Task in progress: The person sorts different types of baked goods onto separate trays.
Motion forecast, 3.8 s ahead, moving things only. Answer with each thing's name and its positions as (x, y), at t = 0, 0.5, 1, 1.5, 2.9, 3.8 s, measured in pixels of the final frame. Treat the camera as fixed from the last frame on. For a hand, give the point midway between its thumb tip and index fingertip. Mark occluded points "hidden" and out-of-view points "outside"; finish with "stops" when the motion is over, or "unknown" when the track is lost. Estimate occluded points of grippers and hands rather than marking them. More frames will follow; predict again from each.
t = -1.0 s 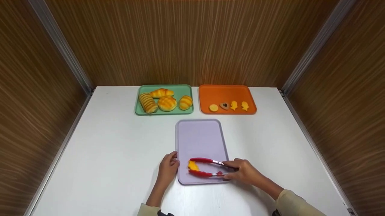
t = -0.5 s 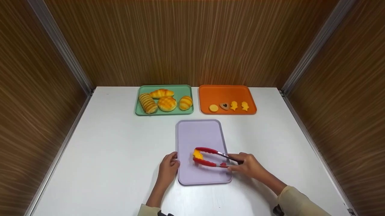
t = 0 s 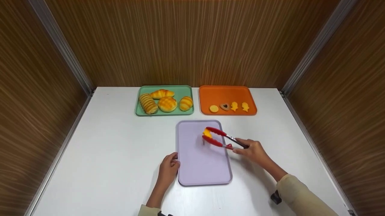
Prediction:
red-tipped metal tongs: (226, 140) (230, 127) (230, 114) (228, 106) (248, 132) (251, 146)
small yellow shaped cookie: (208, 133) (213, 118) (217, 104) stops
right hand: (237, 143) (239, 129) (237, 117) (234, 112) (250, 140) (257, 151)

